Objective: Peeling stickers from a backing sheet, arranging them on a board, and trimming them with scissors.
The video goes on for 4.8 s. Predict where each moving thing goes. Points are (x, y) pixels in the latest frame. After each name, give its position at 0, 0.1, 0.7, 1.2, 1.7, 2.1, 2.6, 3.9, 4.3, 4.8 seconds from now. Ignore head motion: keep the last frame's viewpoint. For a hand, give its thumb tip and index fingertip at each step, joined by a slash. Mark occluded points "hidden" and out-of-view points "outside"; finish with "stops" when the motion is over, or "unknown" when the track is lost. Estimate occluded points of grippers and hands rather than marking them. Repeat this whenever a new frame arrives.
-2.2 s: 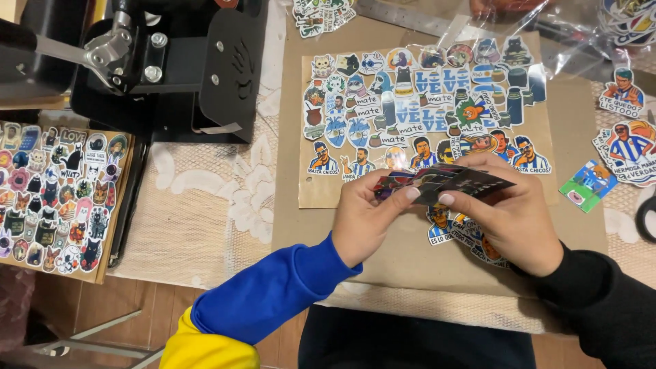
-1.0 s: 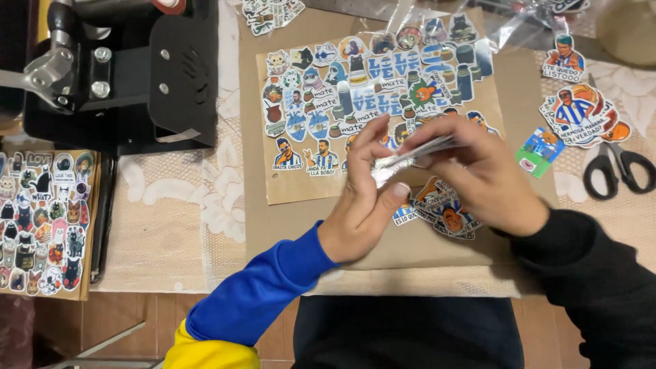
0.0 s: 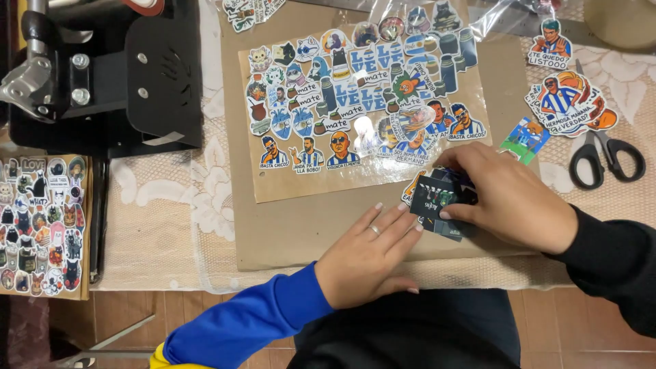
stack of dark rectangular stickers: (443, 202) (442, 204) (441, 212) (422, 194) (368, 162) (361, 169) (379, 191) (472, 134) (540, 105) (451, 119)
small pile of footballer stickers: (412, 192) (413, 193) (414, 198) (442, 219) hidden hidden hidden hidden hidden hidden
sticker of man in blue cap: hidden hidden hidden hidden (424, 209) (427, 207) (384, 193) hidden hidden hidden
clear plastic bag: hidden hidden hidden hidden hidden hidden hidden outside outside (423, 125)
left hand: (420, 291)/(418, 231) (423, 289)/(420, 231) (412, 266)/(417, 231) (411, 211)/(399, 168) (359, 175)/(356, 153) (354, 183)/(349, 158) (370, 205)/(374, 184) outside outside (420, 3)/(407, 27)
right hand: (445, 215)/(443, 167) (446, 216)/(439, 165) (440, 225)/(440, 182) (412, 203)/(411, 177) (423, 217)/(441, 179) (437, 221)/(445, 200) (390, 201)/(413, 155) (466, 146)/(470, 122) (525, 104)/(544, 84) (488, 84)/(452, 92)

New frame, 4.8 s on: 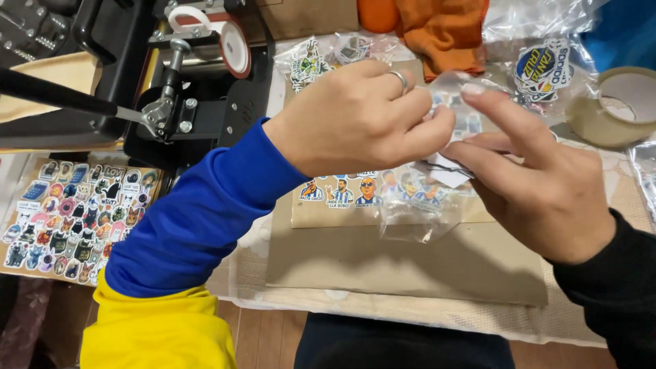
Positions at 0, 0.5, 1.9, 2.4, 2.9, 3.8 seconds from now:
stack of dark rectangular stickers: (449, 169) (443, 189) hidden (445, 159) (411, 214) (414, 195)
clear plastic bag: (430, 169) (390, 220) (475, 184) (457, 125) (419, 160) (419, 186)
left hand: (432, 104)/(424, 114) (366, 166)/(368, 164) (452, 143)/(467, 153) (430, 84)/(410, 84) (390, 165)/(414, 152) (400, 210)/(402, 156)
right hand: (473, 150)/(450, 152) (476, 188)/(456, 174) (535, 144)/(540, 148) (517, 148)/(519, 98) (506, 37)/(548, 81) (439, 188)/(425, 186)

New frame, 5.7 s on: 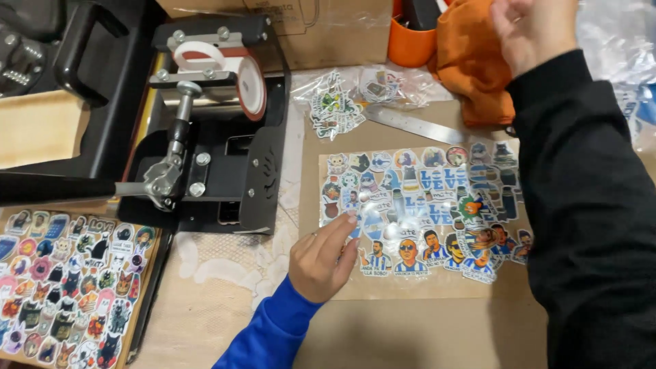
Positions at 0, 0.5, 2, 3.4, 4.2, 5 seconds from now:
'Te quedo listooo' sticker: (628, 215) (628, 215) (602, 190) (639, 249) (613, 248) outside
sticker pile with 'Hermosa mañana' sticker: (635, 258) (635, 258) (635, 258) (619, 249) (596, 250) outside
blue and green rectangular sticker: (581, 279) (581, 279) (581, 279) (577, 261) (574, 265) outside
left hand: (355, 238)/(353, 222) (394, 255)/(398, 246) (577, 364)/(579, 294) (612, 366)/(584, 282) outside/(579, 285) (606, 366)/(589, 293)

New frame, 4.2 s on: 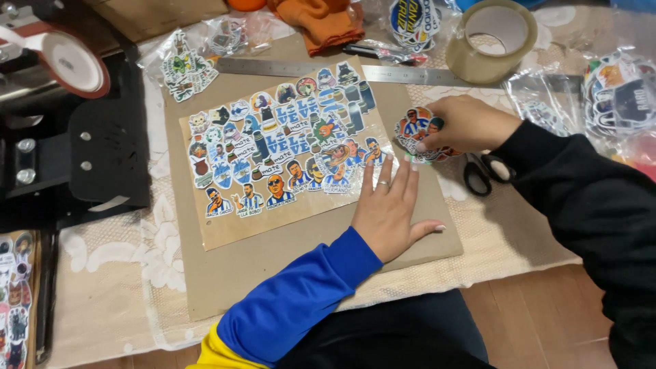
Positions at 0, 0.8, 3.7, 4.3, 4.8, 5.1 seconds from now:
'Te quedo listooo' sticker: (430, 128) (655, 75) hidden hidden hidden hidden
sticker pile with 'Hermosa mañana' sticker: (423, 135) (630, 90) hidden hidden hidden hidden
blue and green rectangular sticker: (408, 154) (592, 95) hidden hidden hidden hidden
left hand: (447, 226)/(415, 170) (442, 229)/(422, 174) (364, 295)/(377, 278) (201, 117)/(198, 130) (232, 221)/(240, 201) (92, 225)/(87, 220)
right hand: (415, 151)/(422, 131) (620, 91)/(640, 71) (234, 190)/(266, 162) (143, 353)/(177, 344) (317, 234)/(330, 231) (355, 167)/(358, 177)

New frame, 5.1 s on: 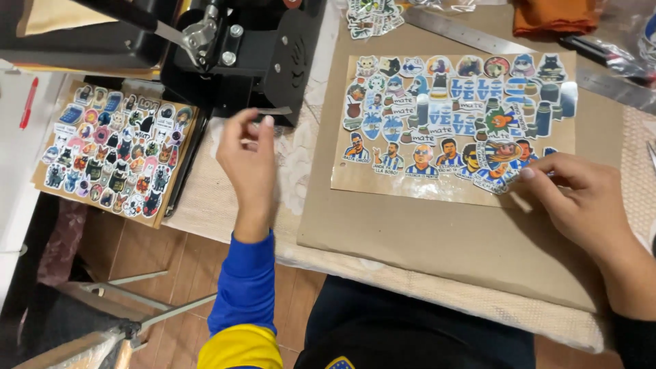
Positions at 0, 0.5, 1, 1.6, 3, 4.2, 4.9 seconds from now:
black-handled scissors: (652, 156) outside outside outside (556, 201) (529, 187) outside
small strip of clear tape: (275, 111) (278, 113) (327, 159) (493, 193) (557, 134) (518, 131) (396, 109)
left hand: (264, 121)/(260, 116) (269, 117)/(265, 113) (326, 159)/(324, 157) (484, 195)/(485, 192) (530, 130)/(532, 127) (503, 126)/(521, 15) (388, 108)/(358, 56)
right hand: (527, 171)/(521, 182) (530, 175)/(529, 184) outside/(655, 225) outside (496, 238)/(523, 208) (509, 198)/(539, 188) (653, 217)/outside

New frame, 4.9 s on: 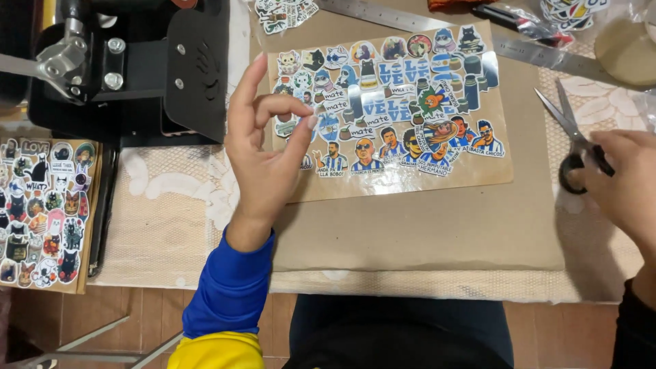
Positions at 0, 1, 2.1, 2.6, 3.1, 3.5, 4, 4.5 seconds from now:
small strip of clear tape: (316, 115) hidden hidden (423, 187) (440, 182) (438, 174) (438, 171) (437, 165)
green and orange sticker with white back: (434, 100) (434, 100) (442, 111) (443, 172) (449, 169) (439, 165) (439, 155) (443, 156)
'Basta chicos' footballer sticker: (487, 139) (417, 169) (407, 180) hidden hidden hidden hidden hidden
overlapping bunch of footballer stickers with 'Hermano' sticker: (437, 147) (391, 163) stops
left hand: (309, 113)/(257, 61) (356, 230)/(311, 159) (333, 167)/(297, 115) (415, 195)/(401, 159) (430, 188)/(393, 121) (428, 180)/(392, 120) (431, 177)/(395, 119) (425, 172)/(395, 117)
right hand: (578, 167)/(592, 132) (414, 194)/(438, 130) (457, 110)/(462, 109) (471, 196)/(457, 191) (483, 165)/(504, 155) (454, 170)/(453, 135) (458, 161)/(463, 127) (448, 171)/(462, 134)

